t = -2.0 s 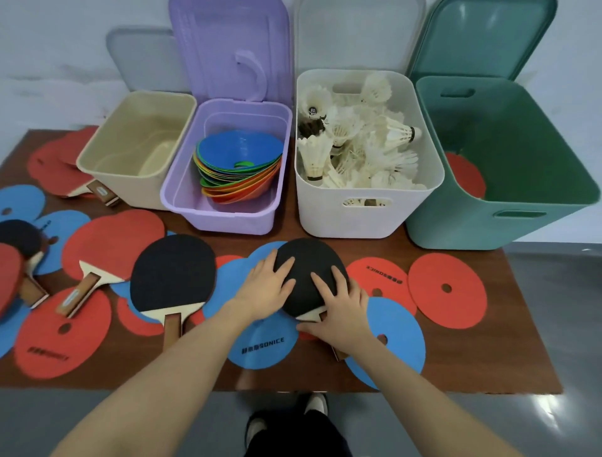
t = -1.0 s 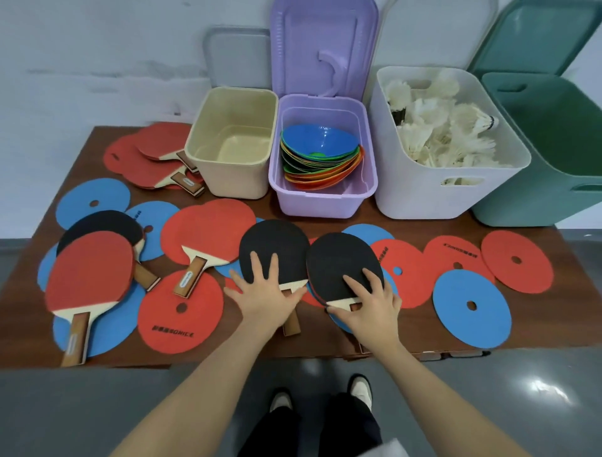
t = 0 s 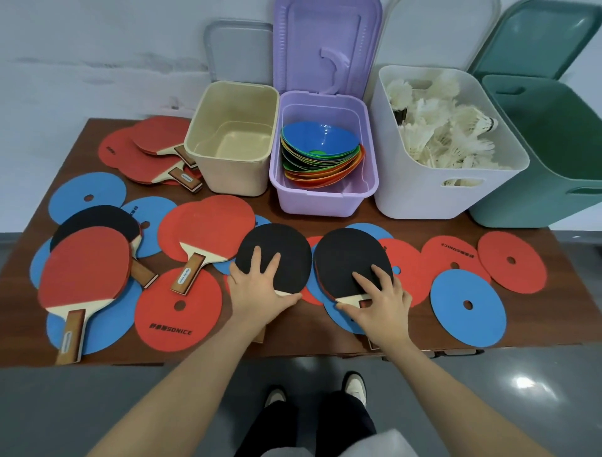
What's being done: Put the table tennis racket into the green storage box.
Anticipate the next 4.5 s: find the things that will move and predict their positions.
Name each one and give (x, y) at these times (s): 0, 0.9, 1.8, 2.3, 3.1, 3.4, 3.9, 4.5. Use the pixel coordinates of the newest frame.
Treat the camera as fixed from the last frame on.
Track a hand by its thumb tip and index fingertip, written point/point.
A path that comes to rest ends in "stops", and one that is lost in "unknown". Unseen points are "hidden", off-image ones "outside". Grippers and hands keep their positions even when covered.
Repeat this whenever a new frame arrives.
black table tennis racket: (353, 269) (541, 133) (569, 100) (561, 142) hidden hidden hidden hidden
black table tennis racket: (273, 262) (426, 124) (510, 67) (563, 92) (550, 139) (550, 139) hidden hidden
left hand: (299, 292)/(276, 251) (444, 179)/(425, 125) (530, 102)/(498, 67) (590, 122)/(556, 85) (533, 105)/(528, 79) (445, 126)/(430, 105) (291, 174)/(285, 155) (193, 243)/(180, 224)
right hand: (338, 303)/(355, 274) (483, 186)/(505, 155) (532, 135)/(539, 114) outside/(589, 87) (556, 121)/(545, 109) (490, 123)/(474, 115) (340, 178)/(332, 169) (248, 227)/(244, 212)

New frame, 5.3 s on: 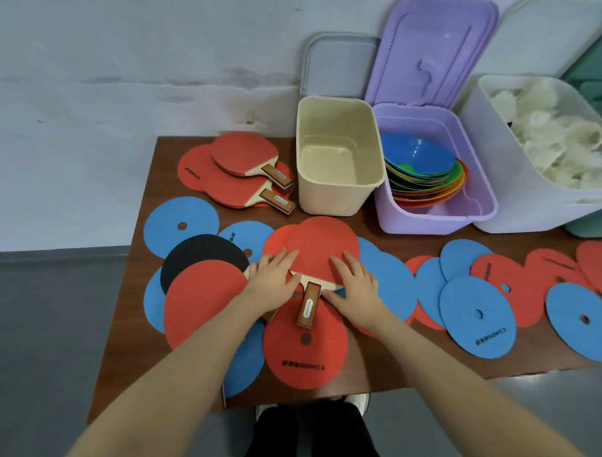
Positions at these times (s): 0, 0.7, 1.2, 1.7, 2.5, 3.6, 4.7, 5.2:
red table tennis racket: (323, 253) (340, 264) (311, 281) (306, 294) (458, 281) outside outside hidden
red table tennis racket: (202, 302) (202, 302) (212, 302) (211, 304) (346, 273) outside outside outside
left hand: (299, 270)/(298, 246) (298, 291)/(299, 262) (255, 328)/(212, 286) (247, 335)/(204, 295) (400, 327)/(354, 272) outside outside outside
right hand: (321, 287)/(332, 254) (319, 296)/(343, 255) (290, 322)/(313, 282) (282, 337)/(308, 293) (449, 335)/(457, 282) outside outside outside

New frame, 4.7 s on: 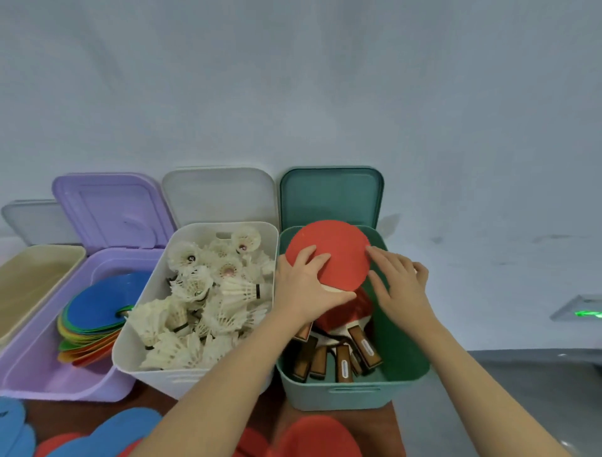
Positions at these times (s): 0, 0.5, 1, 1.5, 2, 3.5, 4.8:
red table tennis racket: (327, 258) (336, 307) stops
left hand: (357, 295)/(329, 251) (326, 295)/(321, 262) (162, 342)/(163, 321) outside outside outside outside
right hand: (371, 271)/(366, 248) (356, 296)/(350, 276) (226, 326)/(224, 307) (7, 399)/(26, 374) outside outside outside

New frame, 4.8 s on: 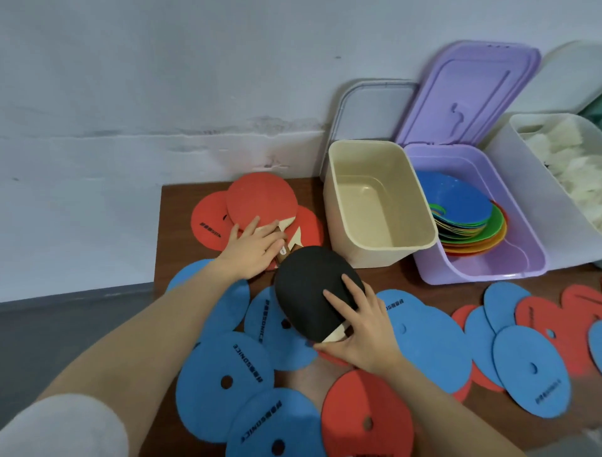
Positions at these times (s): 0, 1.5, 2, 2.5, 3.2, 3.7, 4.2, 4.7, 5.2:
black table tennis racket: (320, 296) (308, 303) (307, 310) (351, 331) outside outside outside outside outside
red table tennis racket: (263, 204) (241, 264) (233, 287) (253, 304) (506, 327) outside outside stops
left hand: (281, 238)/(287, 234) (229, 310)/(230, 292) (259, 327)/(234, 274) (281, 352)/(251, 302) (559, 392)/(493, 320) outside outside outside outside
right hand: (311, 342)/(324, 288) (293, 347)/(312, 296) (292, 355)/(312, 302) (338, 380)/(353, 322) outside outside outside outside outside

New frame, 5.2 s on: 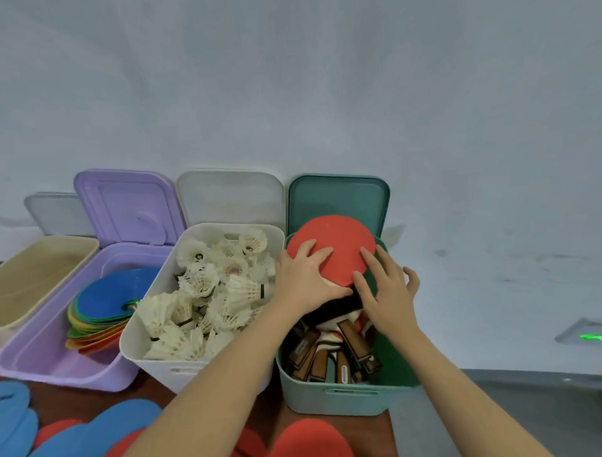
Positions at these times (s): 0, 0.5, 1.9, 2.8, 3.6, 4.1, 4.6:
red table tennis racket: (331, 253) (339, 302) stops
left hand: (353, 290)/(329, 246) (330, 289)/(325, 257) outside outside outside outside outside
right hand: (358, 273)/(362, 248) (355, 303)/(359, 288) outside outside outside outside outside

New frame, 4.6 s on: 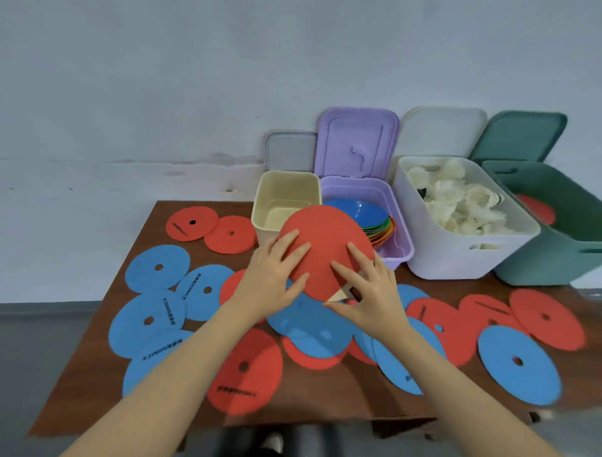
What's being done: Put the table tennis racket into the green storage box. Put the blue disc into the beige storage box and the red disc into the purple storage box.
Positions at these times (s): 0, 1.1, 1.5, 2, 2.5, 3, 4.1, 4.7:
red table tennis racket: (325, 253) (529, 161) (542, 190) (533, 207) stops
blue flat disc: hidden hidden hidden hidden (515, 360) (515, 360) (536, 358) (543, 321)
left hand: (306, 274)/(305, 247) (526, 170)/(514, 153) (541, 197)/(533, 180) (547, 194)/(539, 179) (550, 233)/(531, 220) (508, 337)/(491, 317) (518, 360)/(506, 323) (539, 326)/(515, 294)
right hand: (324, 300)/(332, 261) (539, 191)/(540, 167) (563, 212)/(553, 195) (566, 207)/(555, 202) (586, 236)/(569, 233) (541, 345)/(532, 326) (557, 356)/(554, 329) (560, 326)/(567, 311)

